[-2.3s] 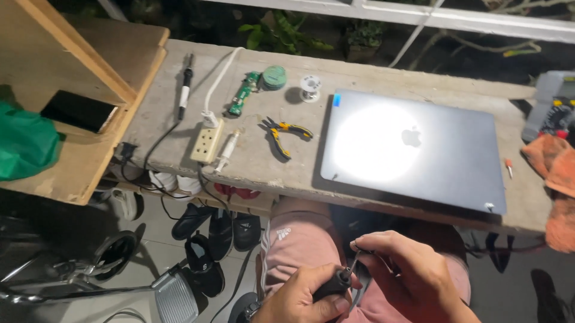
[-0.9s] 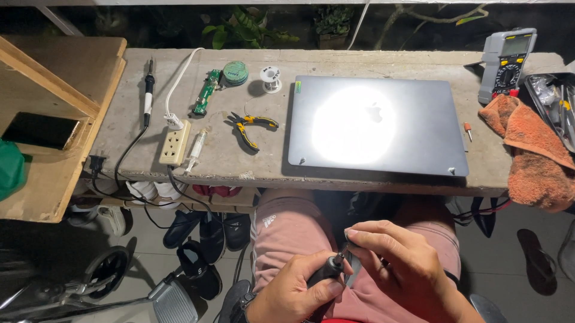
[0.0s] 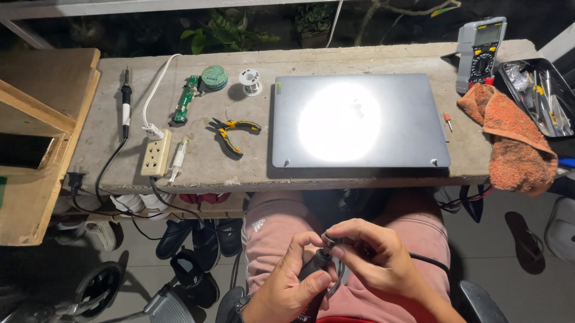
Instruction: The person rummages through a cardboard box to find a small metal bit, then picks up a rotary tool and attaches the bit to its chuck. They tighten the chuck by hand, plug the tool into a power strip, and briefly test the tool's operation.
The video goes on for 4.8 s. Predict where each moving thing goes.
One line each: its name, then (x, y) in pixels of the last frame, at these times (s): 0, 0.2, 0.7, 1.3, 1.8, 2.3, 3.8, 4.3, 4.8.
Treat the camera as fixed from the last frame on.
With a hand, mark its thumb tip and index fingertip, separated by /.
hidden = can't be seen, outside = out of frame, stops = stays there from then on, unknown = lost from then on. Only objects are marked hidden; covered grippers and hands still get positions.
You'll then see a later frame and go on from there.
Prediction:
black corded rotary tool: (311, 283) (308, 282) (306, 283) (307, 284) (307, 288) (307, 288) (295, 283) (284, 279) (279, 279)
small metal cutting disc bit: (330, 240) (325, 233) (321, 231) (324, 233) (326, 235) (327, 237) (316, 222) (298, 213) (295, 212)
small metal collet wrench: hidden hidden hidden hidden hidden hidden hidden (349, 226) (326, 224)
left hand: (327, 276)/(324, 247) (321, 268)/(319, 242) (318, 266)/(321, 243) (324, 268)/(325, 242) (326, 268)/(307, 211) (330, 267)/(327, 222) (318, 253)/(308, 212) (291, 238)/(308, 243) (279, 235)/(299, 253)
right hand: (334, 250)/(330, 237) (335, 250)/(325, 225) (329, 248)/(322, 233) (325, 251)/(314, 232) (322, 248)/(324, 243) (322, 248)/(326, 243) (331, 238)/(324, 222) (341, 230)/(336, 220) (327, 219)/(320, 213)

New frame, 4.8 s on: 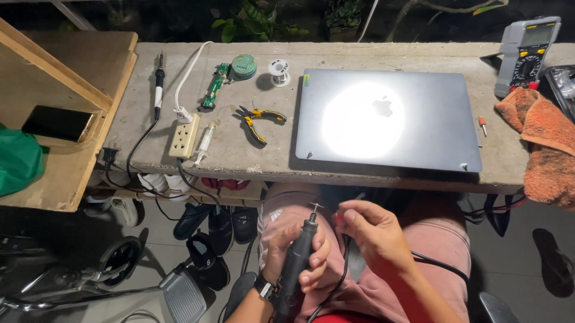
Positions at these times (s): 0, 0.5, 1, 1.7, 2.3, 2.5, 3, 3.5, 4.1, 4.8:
black corded rotary tool: (295, 269) (291, 267) (293, 267) (298, 272) (307, 275) (310, 276) (311, 278) (318, 277) (324, 275) (335, 218)
small metal cutting disc bit: (316, 205) (311, 203) (315, 206) (325, 213) (335, 222) (338, 223) (338, 225) (348, 222) (346, 221) (334, 171)
small metal collet wrench: (345, 221) (319, 216) (323, 219) (327, 224) (337, 232) hidden hidden hidden hidden (546, 116)
left hand: (299, 226)/(316, 246) (293, 223)/(308, 244) (296, 224)/(311, 247) (304, 233)/(320, 257) (312, 241)/(331, 269) (319, 244)/(334, 270) (326, 248)/(336, 268) (346, 251)/(343, 264) (346, 248)/(342, 266) (335, 197)/(348, 212)
right hand: (346, 215)/(340, 209) (324, 223)/(320, 216) (330, 223)/(321, 219) (332, 228)/(328, 227) (339, 235)/(346, 251) (341, 236)/(352, 253) (340, 238)/(356, 255) (348, 236)/(361, 254) (348, 234)/(368, 249) (544, 131)/(547, 125)

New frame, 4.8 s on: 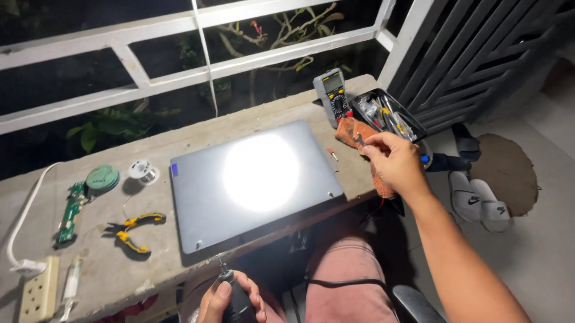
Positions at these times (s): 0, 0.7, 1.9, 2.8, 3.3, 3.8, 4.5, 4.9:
black corded rotary tool: (237, 305) (240, 275) (279, 298) (380, 215) (390, 250) (337, 299) (313, 285) (292, 275)
small metal cutting disc bit: (220, 257) (220, 236) (234, 230) (379, 143) (363, 192) (328, 220) (328, 221) (297, 214)
small metal collet wrench: (359, 141) (326, 144) (331, 145) stops
left hand: (229, 283)/(250, 290) (233, 257)/(252, 265) (235, 242)/(264, 249) outside (359, 292)/(365, 275) (341, 282)/(333, 248) (339, 288)/(339, 260) (313, 287)/(313, 255)
right hand: (364, 151)/(364, 146) (331, 149)/(328, 146) (318, 280)/(302, 254) (379, 214)/(358, 217) (404, 239)/(390, 211) (371, 315)/(350, 270) (382, 251)/(383, 251) (409, 232)/(410, 225)

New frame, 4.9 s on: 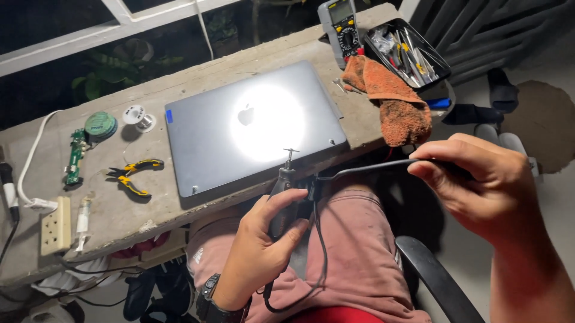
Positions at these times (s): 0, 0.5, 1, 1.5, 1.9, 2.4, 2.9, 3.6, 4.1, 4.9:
black corded rotary tool: (282, 211) (274, 205) (167, 242) (212, 314) (164, 292) (187, 237) (205, 235) (226, 234) (237, 222) (259, 197)
small metal cutting disc bit: (291, 151) (290, 147) (129, 193) (250, 251) (211, 222) hidden hidden hidden hidden (209, 154)
left hand: (305, 224)/(306, 193) (304, 218)/(304, 199) (188, 259)/(175, 238) (249, 321)/(263, 284) (222, 283)/(233, 251) (230, 240)/(235, 211) (237, 227)/(248, 204) unknown
right hand: (412, 169)/(415, 161) (352, 221)/(347, 205) (397, 158)/(380, 158) (64, 156)/(23, 161) outside outside (34, 210)/(27, 229) (36, 221)/(34, 233) (54, 221)/(50, 230) (277, 219)/(262, 180)

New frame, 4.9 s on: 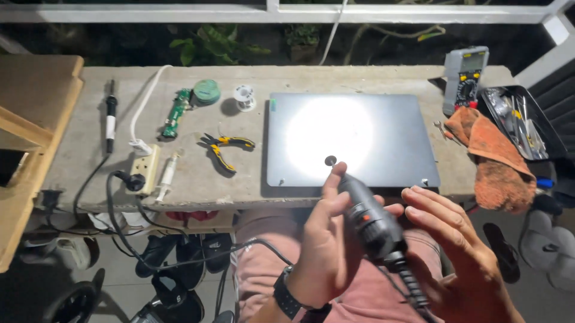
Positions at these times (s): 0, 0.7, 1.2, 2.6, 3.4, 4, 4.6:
black corded rotary tool: (370, 220) (450, 163) (454, 139) (381, 168) (408, 155) (403, 138) (366, 121)
small metal cutting disc bit: (331, 161) (375, 171) (390, 185) hidden hidden hidden hidden
left hand: (347, 196)/(345, 165) (430, 196)/(411, 149) (369, 190)/(375, 177) (381, 196)/(370, 156) (377, 167)/(385, 143) (378, 136)/(375, 133) (334, 118)/(339, 112)
right hand: (406, 251)/(409, 210) (461, 184)/(466, 144) (464, 147)/(443, 124) (555, 203)/(550, 193) (392, 185)/(409, 147) (366, 169)/(387, 126) (328, 131)/(353, 105)

